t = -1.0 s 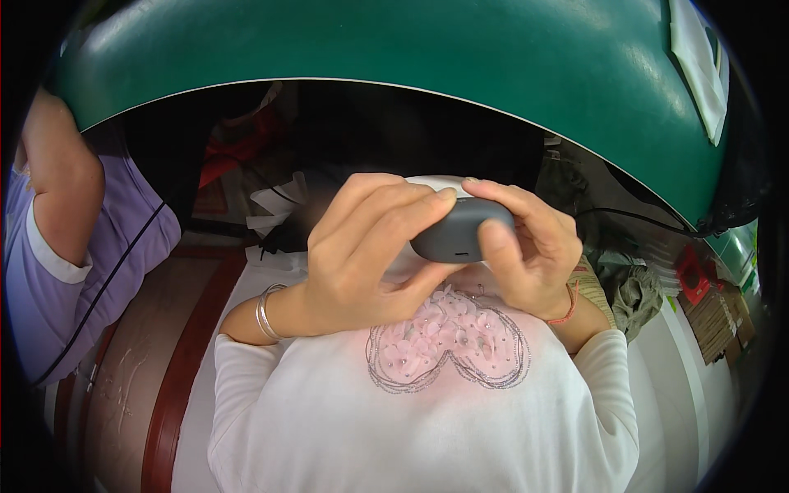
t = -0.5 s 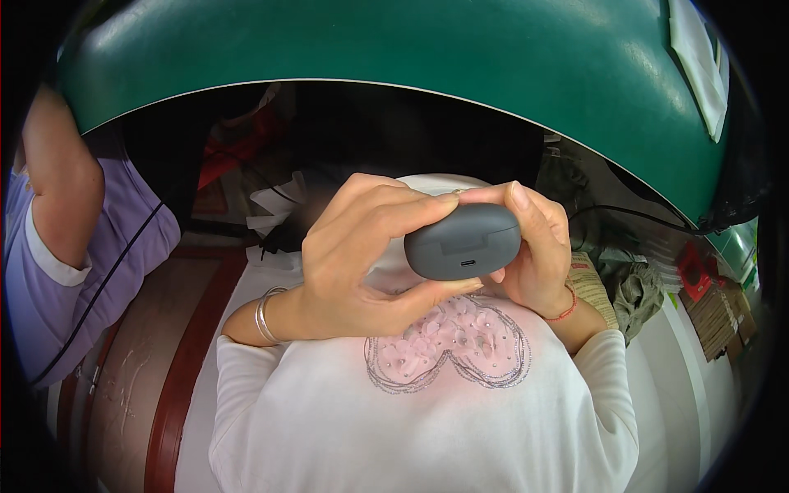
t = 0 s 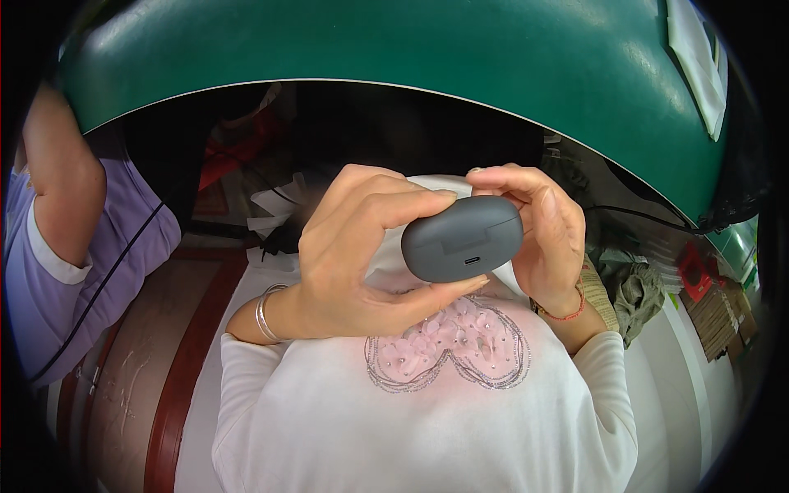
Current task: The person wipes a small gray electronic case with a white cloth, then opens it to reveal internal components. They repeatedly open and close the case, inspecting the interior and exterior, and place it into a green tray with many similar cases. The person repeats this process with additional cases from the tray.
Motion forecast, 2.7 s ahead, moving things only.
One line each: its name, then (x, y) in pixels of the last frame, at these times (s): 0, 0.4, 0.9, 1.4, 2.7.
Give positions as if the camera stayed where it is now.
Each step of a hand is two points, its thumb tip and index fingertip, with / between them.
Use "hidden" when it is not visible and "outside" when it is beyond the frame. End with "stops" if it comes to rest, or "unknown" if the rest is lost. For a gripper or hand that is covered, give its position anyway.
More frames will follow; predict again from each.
dark gray oval earbud case: (462, 238) (470, 240) (487, 193) (460, 199) (424, 198)
left hand: (456, 275)/(450, 196) (465, 260)/(463, 184) (456, 239)/(453, 166) (433, 221)/(433, 162) (387, 216)/(399, 176)
right hand: (543, 190)/(478, 176) (499, 199)/(449, 183) (546, 189)/(464, 179) (468, 232)/(464, 170) (452, 199)/(423, 168)

